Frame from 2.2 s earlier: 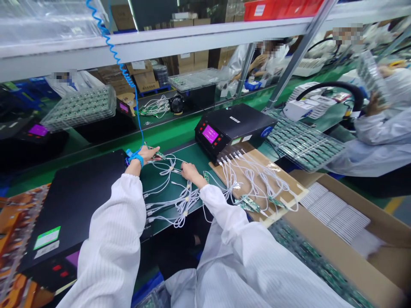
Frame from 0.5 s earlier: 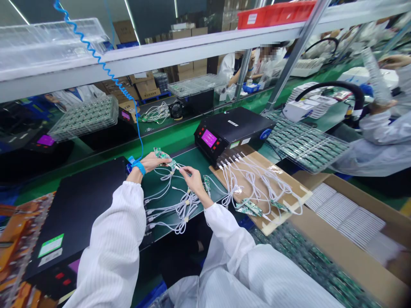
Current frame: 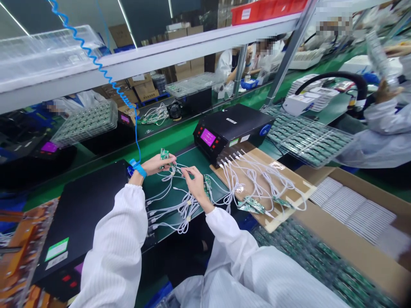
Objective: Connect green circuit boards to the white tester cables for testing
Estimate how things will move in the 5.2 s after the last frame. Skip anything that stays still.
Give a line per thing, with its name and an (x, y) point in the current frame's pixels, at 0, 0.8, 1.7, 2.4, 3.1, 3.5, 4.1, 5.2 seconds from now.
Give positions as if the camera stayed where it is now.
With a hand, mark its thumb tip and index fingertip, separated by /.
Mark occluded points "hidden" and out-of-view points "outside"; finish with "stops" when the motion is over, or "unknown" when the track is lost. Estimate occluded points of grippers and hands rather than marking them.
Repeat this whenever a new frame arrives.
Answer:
green circuit board: (171, 163) (171, 165) (174, 165) (173, 168) (172, 173) stops
green circuit board: (164, 155) (168, 156) (171, 155) (170, 158) (155, 150) (158, 151) (166, 156) (174, 166)
white tester cable: hidden hidden hidden hidden hidden hidden (180, 189) (185, 177)
left hand: (177, 160)/(175, 161) (177, 164)/(179, 164) (181, 161)/(179, 161) (180, 160)/(178, 168) (162, 147)/(161, 150) (164, 149)/(164, 151) (173, 156)/(168, 157) (178, 163)/(175, 162)
right hand: (183, 169)/(180, 170) (180, 166)/(179, 167) (182, 163)/(180, 165) (184, 162)/(182, 159) (181, 169)/(180, 168) (198, 181)/(200, 180) (181, 190)/(177, 191) (184, 176)/(183, 177)

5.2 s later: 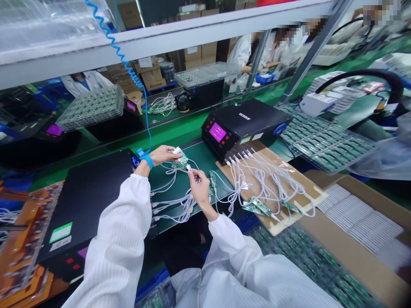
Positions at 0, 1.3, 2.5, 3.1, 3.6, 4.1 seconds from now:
green circuit board: (181, 159) (181, 158) (174, 176) (173, 188) stops
white tester cable: (191, 172) (190, 172) (188, 185) (181, 197) stops
left hand: (185, 157)/(182, 155) (185, 158)/(182, 156) (174, 176)/(169, 174) (171, 194)/(169, 189) (167, 198)/(166, 193) (167, 197)/(166, 192)
right hand: (190, 171)/(189, 171) (189, 172)/(187, 172) (184, 187)/(181, 185) (174, 200)/(168, 198) (170, 202)/(164, 199) (171, 201)/(165, 199)

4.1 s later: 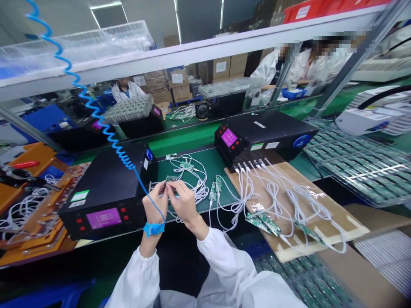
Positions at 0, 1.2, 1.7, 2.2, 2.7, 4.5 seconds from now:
white tester cable: (177, 186) (181, 179) (182, 184) hidden hidden (187, 184)
left hand: (167, 186)/(168, 182) (147, 218)/(128, 208) (140, 207)/(136, 196) unknown
right hand: (169, 188)/(164, 186) (180, 179)/(178, 181) (185, 182)/(183, 183) unknown

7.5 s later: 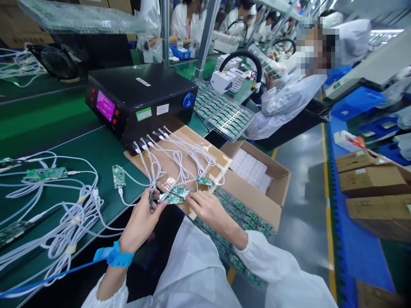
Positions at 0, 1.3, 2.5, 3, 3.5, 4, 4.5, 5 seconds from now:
green circuit board: (152, 199) (157, 190) (143, 196) (139, 200) (83, 218) (169, 222) (173, 228) (186, 178)
green circuit board: (179, 193) (160, 188) (144, 196) (141, 200) (86, 218) (170, 224) (174, 230) (185, 180)
green circuit board: (174, 199) hidden (165, 190) (166, 191) (103, 200) (166, 218) (170, 225) (175, 178)
green circuit board: (205, 181) (205, 181) (205, 181) (205, 181) (205, 181) (204, 181) (204, 180) (229, 151)
white tester cable: hidden hidden (183, 190) (184, 189) (187, 174) (163, 177) hidden hidden
left hand: (169, 199)/(161, 196) (173, 186)/(167, 178) (156, 187)/(150, 185) (153, 187)/(145, 187) (101, 195)/(93, 203) (171, 200)/(169, 195) (173, 203)/(176, 200) (188, 156)/(188, 160)
right hand: (190, 203)/(186, 201) (170, 193)/(167, 186) (176, 199)/(175, 192) (178, 194)/(179, 198) (183, 177)/(176, 172) (158, 182)/(161, 176) (201, 180)/(200, 179) (237, 139)/(235, 142)

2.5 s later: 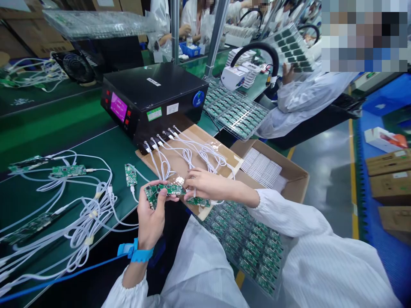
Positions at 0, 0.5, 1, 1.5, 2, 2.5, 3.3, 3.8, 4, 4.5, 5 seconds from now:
green circuit board: (153, 195) (149, 198) (98, 214) (178, 221) (181, 228) (193, 179) (216, 155) (210, 156) (201, 158) (207, 219) (229, 248)
green circuit board: (154, 195) (151, 199) (101, 214) (180, 223) (184, 229) (201, 178) (220, 154) (217, 156) (208, 159) (226, 221) (234, 249)
green circuit board: (173, 189) (174, 190) (116, 196) (174, 216) (178, 224) (184, 177) (209, 157) (199, 156) (193, 158) (187, 219) (221, 247)
green circuit board: (214, 182) (214, 182) (214, 182) (214, 181) (213, 180) (240, 151) (217, 153) (213, 151) (199, 153) (197, 215) (224, 247)
white tester cable: (191, 190) (193, 189) (196, 174) (172, 176) hidden hidden hidden hidden hidden hidden hidden
white tester cable: hidden hidden hidden hidden hidden (226, 153) (218, 152) (219, 160) (218, 166) (216, 148) (216, 148)
left hand: (165, 186)/(159, 184) (162, 186)/(155, 186) (114, 192)/(107, 200) (179, 200)/(178, 194) (182, 203)/(184, 200) (198, 156)/(197, 159) (228, 150)/(223, 150) (216, 137)/(208, 142) (187, 139)/(188, 142) (199, 194)/(195, 189) unknown
right hand: (184, 198)/(184, 192) (187, 194)/(188, 198) (192, 177)/(185, 172) (167, 181)/(170, 176) (210, 180)/(209, 179) (250, 138)/(247, 141) (230, 143)/(227, 156) (228, 161)/(223, 167) (230, 165)/(226, 168) (237, 222)/(215, 195) (227, 253)/(222, 251)

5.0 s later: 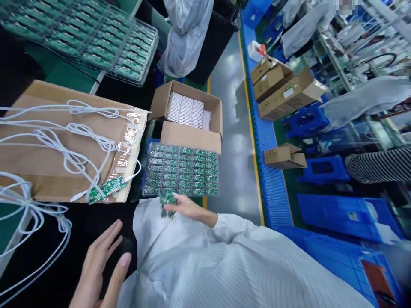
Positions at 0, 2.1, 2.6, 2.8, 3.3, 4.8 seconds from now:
green circuit board: (168, 203) (188, 171) hidden hidden hidden hidden
green circuit board: (168, 203) (188, 171) hidden hidden hidden hidden
green circuit board: (168, 203) (188, 171) hidden hidden hidden hidden
green circuit board: (168, 203) (188, 171) hidden hidden hidden hidden
green circuit board: (107, 190) (107, 190) (107, 190) (107, 190) (99, 185) (87, 187)
right hand: (165, 209)/(165, 208) (190, 165)/(190, 168) (179, 169)/(182, 177) (158, 165)/(158, 168) (106, 177)/(86, 173) outside

